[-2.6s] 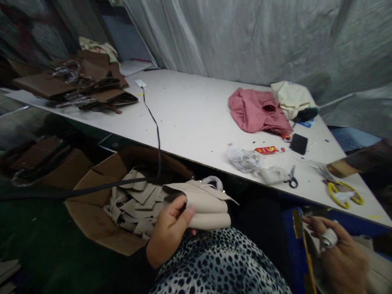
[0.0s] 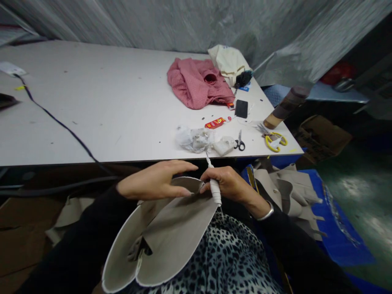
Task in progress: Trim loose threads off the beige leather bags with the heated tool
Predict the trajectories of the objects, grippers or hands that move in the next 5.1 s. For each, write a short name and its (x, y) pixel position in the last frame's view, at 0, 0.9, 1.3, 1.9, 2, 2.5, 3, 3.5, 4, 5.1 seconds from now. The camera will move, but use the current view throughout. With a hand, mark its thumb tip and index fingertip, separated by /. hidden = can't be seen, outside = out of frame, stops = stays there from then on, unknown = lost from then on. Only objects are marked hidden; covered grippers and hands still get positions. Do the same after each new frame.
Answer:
beige leather bag: (160, 237) (193, 196) (193, 189) (198, 187) (199, 187) (202, 189) (202, 190) (201, 189) stops
white heated trimming tool: (214, 186) (228, 165) (251, 150) (247, 146) (246, 148) (251, 145) (247, 149) (245, 152) (247, 147) (241, 146)
left hand: (186, 191)/(198, 169) (210, 161)/(212, 163) (209, 154)/(207, 159) (218, 155)/(217, 159) (219, 156)/(218, 159) (222, 157)/(220, 160) (223, 159)/(221, 161) (221, 158)/(219, 161) (217, 153)/(214, 157) (219, 155)/(215, 160)
right hand: (201, 189)/(201, 186) (216, 157)/(213, 158) (237, 143)/(236, 144) (234, 143)/(232, 146) (232, 145)/(231, 147) (238, 143)/(234, 148) (234, 147)/(230, 153) (234, 148)/(230, 154) (233, 142)/(230, 147) (226, 146)/(224, 153)

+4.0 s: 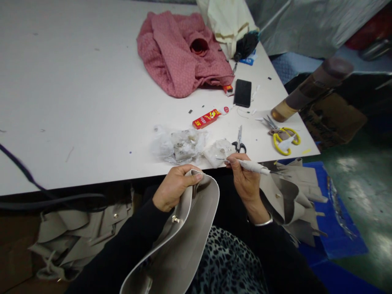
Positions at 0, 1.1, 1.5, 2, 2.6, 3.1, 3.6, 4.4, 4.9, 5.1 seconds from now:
beige leather bag: (176, 239) (177, 245) (177, 248) (173, 269) outside (139, 234) (135, 238) (135, 240) (121, 266) (123, 262)
white heated trimming tool: (250, 166) (242, 168) (239, 190) (252, 207) (293, 249) (232, 248) (192, 220) (206, 209) (224, 275) (216, 282)
left hand: (207, 177)/(203, 179) (210, 182)/(205, 184) (210, 185)/(204, 184) (208, 197)/(203, 195) (14, 248)/(17, 233) (77, 250)/(75, 250) (70, 264)/(63, 275) (70, 271)/(62, 287) (58, 275)/(57, 277) (65, 267)/(68, 272)
right hand: (230, 159)/(226, 162) (220, 168)/(217, 176) (212, 186)/(213, 190) (236, 188)/(228, 181) (275, 221)/(262, 209) (212, 238)/(216, 231) (183, 218)/(186, 210) (183, 212)/(202, 203) (186, 260)/(210, 260) (181, 265)/(203, 265)

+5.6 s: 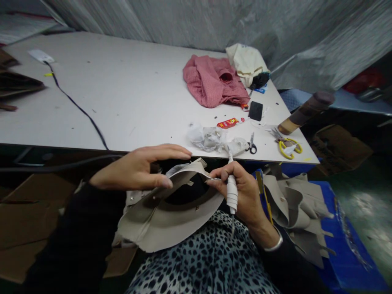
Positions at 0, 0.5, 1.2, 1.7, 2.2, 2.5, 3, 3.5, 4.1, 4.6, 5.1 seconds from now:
beige leather bag: (171, 208) (187, 196) (206, 191) (209, 183) (210, 185) (210, 187) (211, 188) (210, 183) (211, 177) stops
white heated trimming tool: (232, 188) (235, 173) (264, 154) (261, 149) (265, 153) (258, 154) (255, 152) (263, 152) (252, 154) (258, 148) (253, 147)
left hand: (179, 182)/(191, 162) (220, 172)/(219, 168) (226, 164)/(224, 166) (229, 158)/(226, 160) (230, 161)/(228, 162) (231, 162)/(228, 163) (231, 163)/(228, 165) (229, 157)/(225, 159) (228, 149)/(221, 152) stops
right hand: (209, 182)/(224, 182) (218, 164)/(228, 167) (249, 146)/(247, 148) (247, 144)/(244, 148) (248, 147)/(245, 151) (243, 150)/(240, 156) (242, 149)/(238, 158) (251, 147)/(244, 153) (238, 147)/(239, 150) (243, 143)/(238, 150) (238, 143)/(234, 150)

